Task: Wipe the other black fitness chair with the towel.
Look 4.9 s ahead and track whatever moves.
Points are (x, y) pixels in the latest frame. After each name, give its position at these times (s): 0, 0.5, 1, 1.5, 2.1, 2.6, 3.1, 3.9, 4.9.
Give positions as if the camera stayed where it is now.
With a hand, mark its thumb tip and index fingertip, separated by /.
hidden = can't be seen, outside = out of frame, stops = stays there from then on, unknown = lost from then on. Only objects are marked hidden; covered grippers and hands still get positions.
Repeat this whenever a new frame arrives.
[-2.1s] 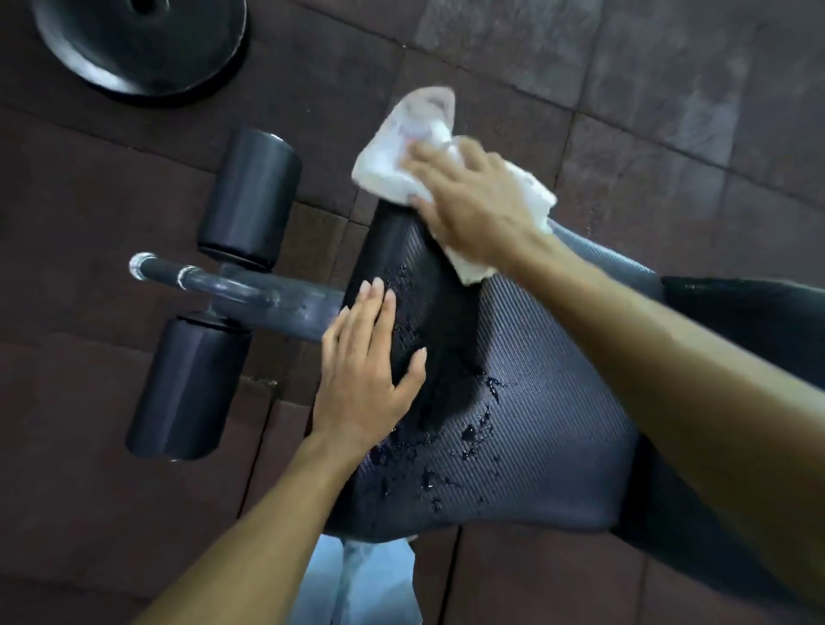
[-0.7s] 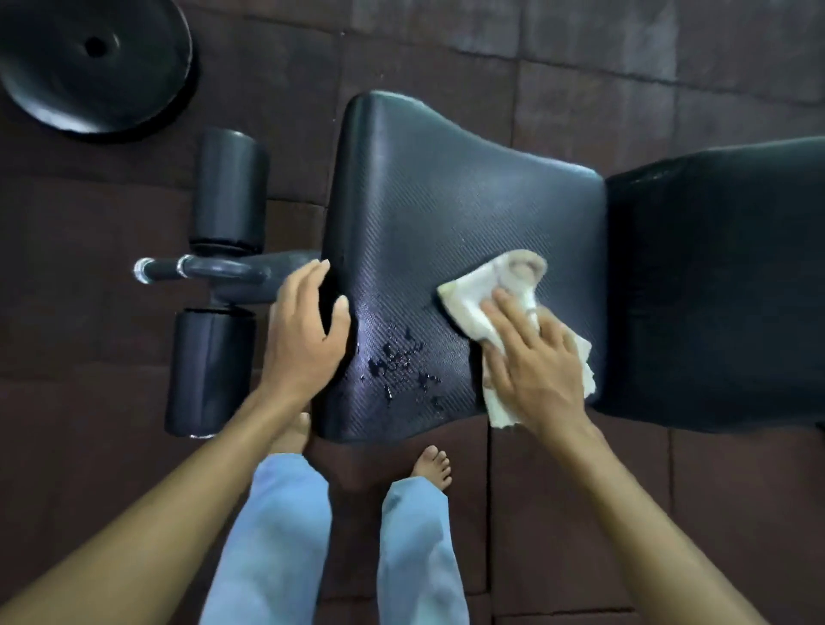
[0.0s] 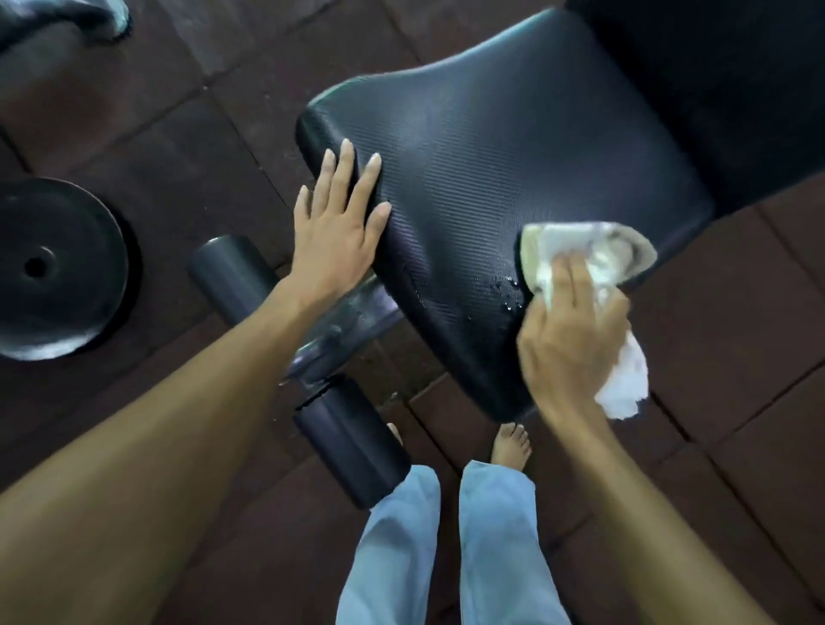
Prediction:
white printed towel: (588, 307) (604, 300) (579, 327) (503, 305) (469, 312) (427, 275) (440, 267) (545, 287) (432, 160)
left hand: (381, 203)/(370, 155) (381, 204)/(368, 154) (383, 201)/(368, 153) (367, 192)/(370, 149) (335, 175)/(346, 116) (333, 170)/(346, 116) (336, 170)/(345, 112) (353, 160)/(348, 109) (410, 299)/(372, 273)
right hand: (551, 289)/(566, 256) (577, 292)/(591, 256) (547, 331)/(546, 291) (471, 298)/(488, 260) (441, 305)/(474, 269) (407, 293)/(401, 243) (412, 270)/(421, 228) (542, 248)/(572, 228) (411, 170)/(389, 137)

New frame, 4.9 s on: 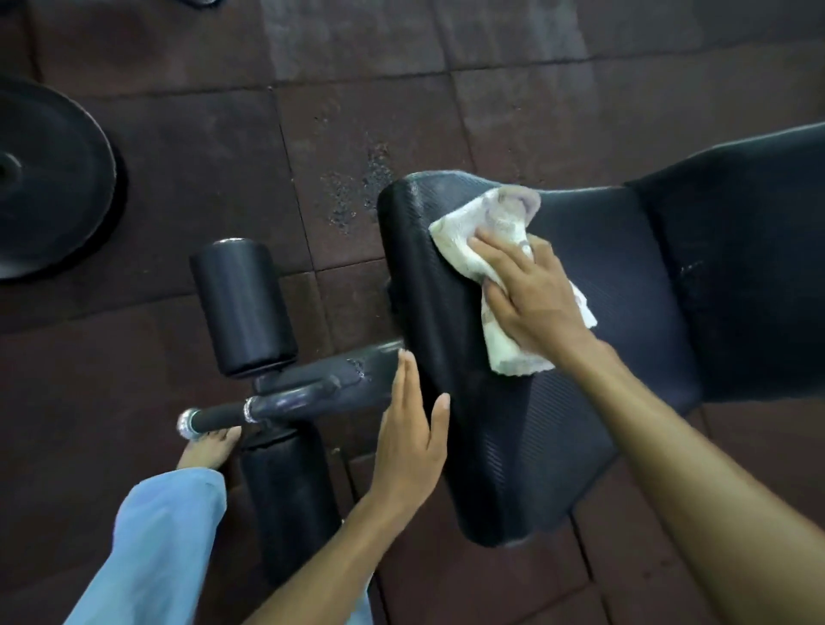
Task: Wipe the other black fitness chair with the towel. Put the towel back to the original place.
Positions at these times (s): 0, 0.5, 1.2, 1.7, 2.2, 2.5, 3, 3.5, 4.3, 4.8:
white printed towel: (508, 274) (420, 243) (509, 371) hidden hidden hidden hidden hidden hidden hidden
left hand: (445, 394)/(408, 348) (451, 418)/(411, 380) (394, 467)/(391, 439) outside unknown
right hand: (487, 275)/(475, 237) (406, 269)/(376, 248) (520, 352)/(502, 321) unknown

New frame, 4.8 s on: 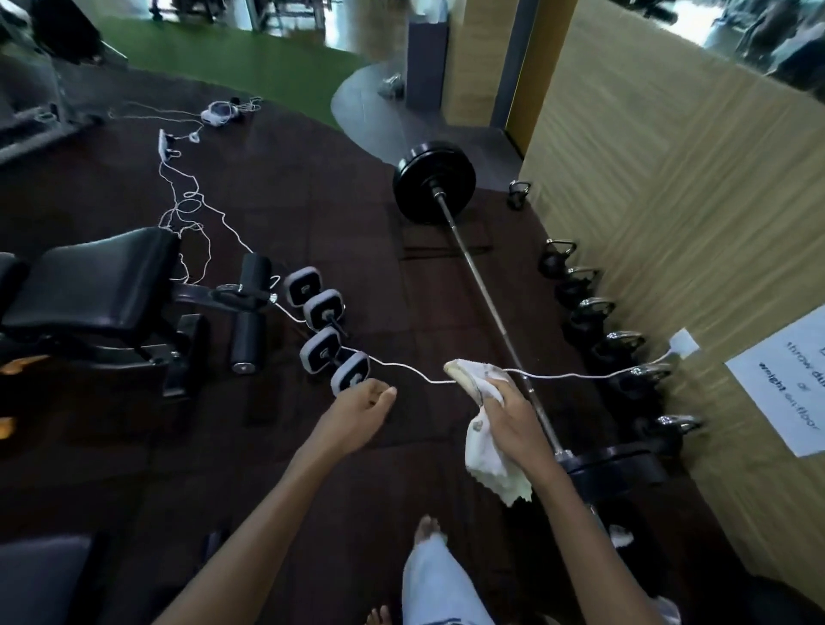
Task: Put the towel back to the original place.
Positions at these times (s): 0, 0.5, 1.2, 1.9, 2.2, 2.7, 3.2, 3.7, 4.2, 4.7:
white printed towel: (487, 428) (473, 219) (433, 134) (386, 67) (388, 50) (392, 23) (403, 17) (408, 2) outside outside
left hand: (393, 387)/(392, 390) (410, 201)/(406, 214) (385, 122)/(381, 134) (354, 53)/(347, 64) (360, 39)/(355, 49) (373, 22)/(369, 31) (384, 10)/(381, 18) outside outside outside
right hand: (486, 394)/(473, 383) (472, 197)/(463, 198) (427, 119)/(423, 124) (380, 54)/(377, 62) (382, 40)/(380, 47) (387, 12)/(387, 21) (401, 9)/(400, 13) outside outside outside

